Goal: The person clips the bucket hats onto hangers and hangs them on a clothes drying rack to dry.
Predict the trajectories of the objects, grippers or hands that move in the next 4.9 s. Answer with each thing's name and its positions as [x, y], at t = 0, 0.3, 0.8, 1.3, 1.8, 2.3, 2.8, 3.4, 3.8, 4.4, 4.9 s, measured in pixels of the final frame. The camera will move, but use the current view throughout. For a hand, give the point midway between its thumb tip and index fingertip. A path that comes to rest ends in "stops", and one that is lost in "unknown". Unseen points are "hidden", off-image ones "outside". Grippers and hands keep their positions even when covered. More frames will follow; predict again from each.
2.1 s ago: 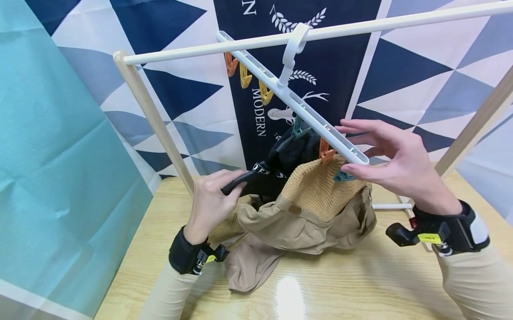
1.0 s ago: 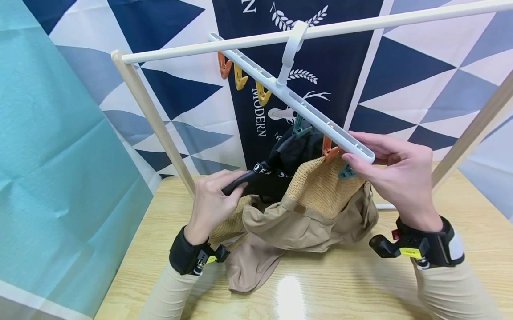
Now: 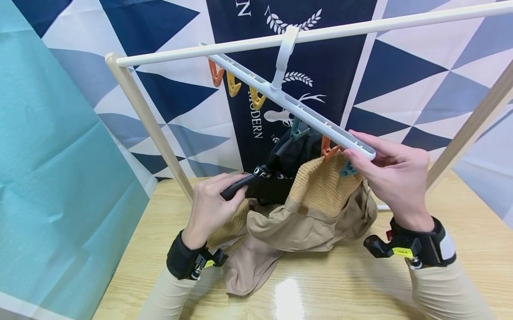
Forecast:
pale blue clip hanger: [277, 95] [279, 95] [290, 95] [307, 92] [319, 92] [319, 92] [313, 90] stops
black bucket hat with white lettering: [273, 172] [276, 172] [287, 171] [303, 171] [313, 169] [315, 172] [309, 172] stops
woven tan bucket hat with beige brim: [316, 204] [319, 202] [325, 200] [344, 199] [352, 200] [351, 202] [341, 201] stops
left hand: [255, 182] [256, 184] [249, 180] [244, 177] [243, 177] [242, 178] [232, 182] [215, 193] [208, 196] [198, 210] [197, 227]
right hand: [359, 142] [362, 140] [379, 138] [403, 133] [419, 131] [419, 133] [402, 141] [401, 140] [398, 141] stops

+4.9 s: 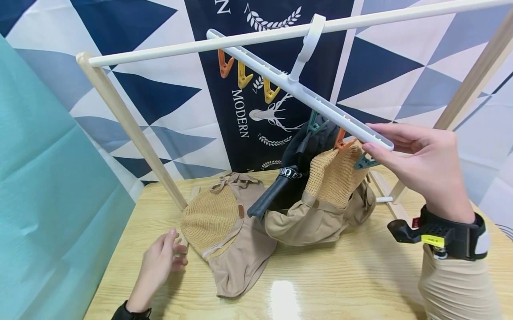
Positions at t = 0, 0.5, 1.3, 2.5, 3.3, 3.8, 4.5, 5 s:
left hand: [185, 230] [191, 241] [196, 238] [213, 227] [220, 226] [223, 228] [221, 221] [221, 216]
right hand: [377, 137] [376, 138] [374, 138] [369, 140] stops

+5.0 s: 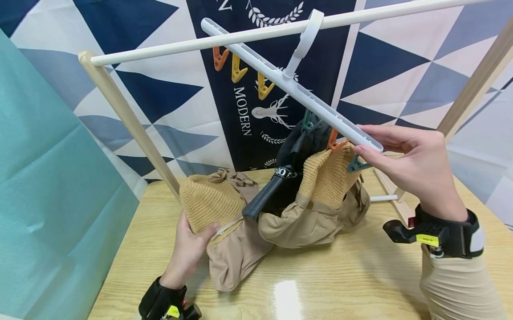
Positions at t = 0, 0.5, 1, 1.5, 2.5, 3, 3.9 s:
woven tan bucket hat with beige brim: [224, 222] [225, 219] [222, 210] [219, 199] [219, 176] [219, 174] [233, 163]
left hand: [219, 212] [221, 209] [218, 204] [213, 196] [210, 183] [207, 180] [219, 168]

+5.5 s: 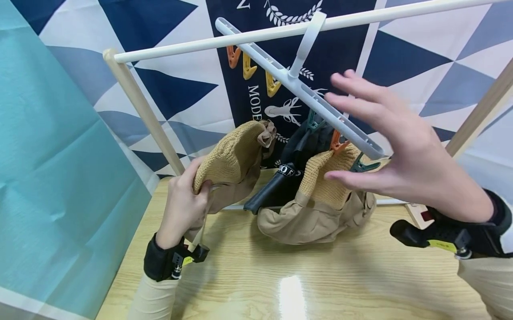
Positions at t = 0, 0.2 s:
right hand: [339, 137] [321, 147]

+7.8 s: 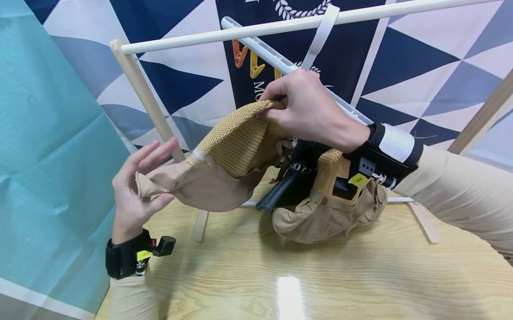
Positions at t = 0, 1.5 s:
woven tan bucket hat with beige brim: [228, 157] [239, 165]
left hand: [178, 165] [223, 166]
right hand: [271, 110] [266, 130]

